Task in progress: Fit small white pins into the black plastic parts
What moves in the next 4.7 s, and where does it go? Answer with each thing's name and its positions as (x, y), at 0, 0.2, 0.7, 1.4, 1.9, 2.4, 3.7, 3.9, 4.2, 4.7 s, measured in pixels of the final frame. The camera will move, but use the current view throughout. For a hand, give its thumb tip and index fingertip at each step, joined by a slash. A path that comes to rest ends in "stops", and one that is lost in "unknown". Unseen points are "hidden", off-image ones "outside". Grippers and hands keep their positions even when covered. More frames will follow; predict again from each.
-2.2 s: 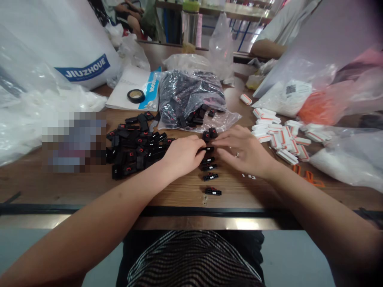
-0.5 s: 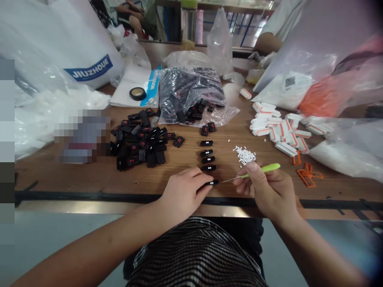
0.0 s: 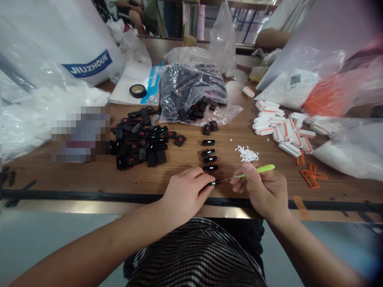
green-handled pick tool: (257, 171) (257, 171) (257, 173) (253, 180) (256, 175) (257, 175) (272, 167) (256, 160) (251, 161) (251, 161)
left hand: (212, 186)/(215, 182) (212, 185)/(214, 182) (212, 185)/(214, 181) (211, 185)/(215, 181) (210, 186)/(210, 184) (210, 186)/(210, 183) (207, 181)/(209, 176) (204, 174)/(207, 167) (207, 173)/(208, 169) (206, 172)/(207, 171)
right hand: (242, 165)/(233, 177) (241, 166)/(232, 176) (242, 168)/(232, 178) (233, 175)/(229, 187) (239, 170)/(230, 180) (241, 169)/(231, 179) (250, 159)/(239, 169) (240, 155)/(231, 165) (236, 154)/(228, 164) (236, 155)/(228, 165)

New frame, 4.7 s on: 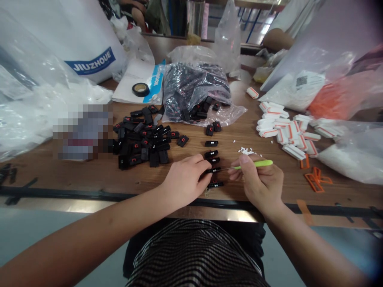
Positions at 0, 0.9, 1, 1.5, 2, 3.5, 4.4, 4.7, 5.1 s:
green-handled pick tool: (256, 164) (258, 164) (260, 165) (259, 164) (252, 166) (251, 155) (252, 156) (249, 155) (255, 154)
left hand: (209, 174)/(210, 172) (210, 174)/(211, 172) (210, 173)/(211, 172) (210, 174)/(211, 172) (210, 174)/(211, 172) (209, 165)/(208, 163) stops
right hand: (240, 157)/(232, 168) (243, 157)/(235, 168) (243, 157)/(234, 168) (243, 157)/(234, 167) (234, 161)/(230, 171) (235, 149)/(229, 160) (236, 150)/(229, 162) (233, 149)/(228, 162) (241, 146)/(232, 160)

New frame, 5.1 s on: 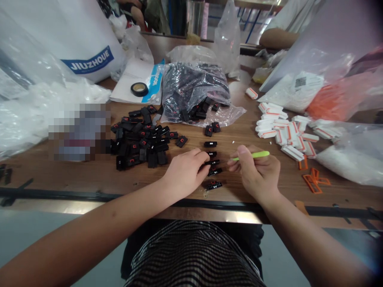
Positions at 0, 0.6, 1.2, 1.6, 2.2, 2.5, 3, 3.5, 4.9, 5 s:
green-handled pick tool: (254, 155) (254, 154) (260, 149) (259, 146) (249, 148) (249, 149) (254, 153) (252, 151) stops
left hand: (208, 166)/(207, 165) (208, 166)/(207, 165) (206, 169)/(206, 165) (205, 158)/(209, 152) (207, 159)/(212, 156) stops
right hand: (240, 148)/(231, 162) (239, 147)/(232, 159) (247, 139)/(237, 151) (246, 136)/(235, 148) (237, 139)/(228, 151) (235, 140)/(227, 152) (238, 145)/(229, 155) (238, 143)/(229, 154) stops

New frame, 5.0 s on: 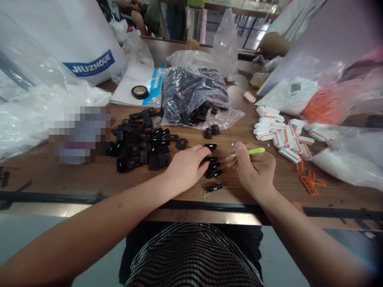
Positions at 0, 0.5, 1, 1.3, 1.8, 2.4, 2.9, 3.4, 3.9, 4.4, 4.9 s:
green-handled pick tool: (250, 151) (252, 149) (254, 140) (248, 142) (247, 143) (252, 143) (249, 144) (252, 145) (357, 156) (283, 166) hidden
left hand: (208, 163)/(210, 160) (207, 163)/(210, 160) (205, 151)/(208, 143) (207, 151)/(209, 149) (207, 151)/(208, 150) (207, 152)/(208, 150) (207, 151)/(208, 150) (207, 151)/(209, 150) (226, 184)/(223, 167) (173, 148)/(173, 147) (188, 126)/(189, 113)
right hand: (236, 145)/(228, 155) (241, 140)/(232, 151) (239, 131)/(232, 141) (234, 133)/(226, 143) (234, 134)/(226, 144) (239, 133)/(230, 144) (236, 134)/(228, 145) (240, 135)/(233, 145) (331, 141)/(312, 147) (269, 166)/(272, 158) (245, 148)/(242, 143)

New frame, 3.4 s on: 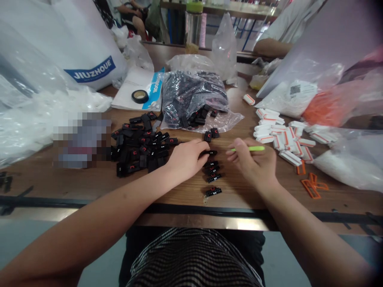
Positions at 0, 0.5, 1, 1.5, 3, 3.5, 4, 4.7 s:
green-handled pick tool: (251, 149) (360, 161) (284, 169) hidden (289, 168) stops
black plastic part: (213, 192) (211, 184) hidden hidden hidden hidden hidden hidden
left hand: (206, 155)/(208, 153) (225, 188)/(222, 170) (172, 152)/(173, 150) (187, 129)/(188, 116) (209, 174)/(210, 173) stops
right hand: (239, 139)/(231, 149) (331, 145)/(312, 150) (270, 169)/(272, 161) (244, 151)/(241, 146) (215, 175)/(210, 175) (261, 160)/(258, 160) (260, 161)/(261, 162) (218, 171)/(218, 175)

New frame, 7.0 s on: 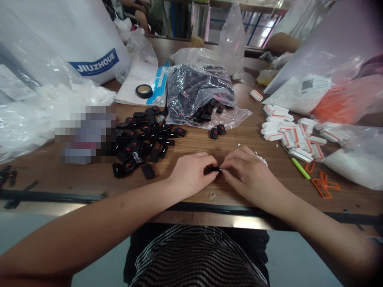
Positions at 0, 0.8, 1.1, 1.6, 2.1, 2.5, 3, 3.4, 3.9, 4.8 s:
black plastic part: hidden (182, 132) (182, 130) (190, 135) (207, 132) (219, 134) stops
right hand: (224, 168)/(222, 172) (182, 136)/(186, 134) (187, 130)/(192, 140) (195, 132)/(194, 138) (205, 134)/(206, 133) (223, 131)/(220, 129) (288, 155)/(285, 155) (283, 146)/(279, 145) (276, 148)/(275, 150) (226, 167)/(225, 172)

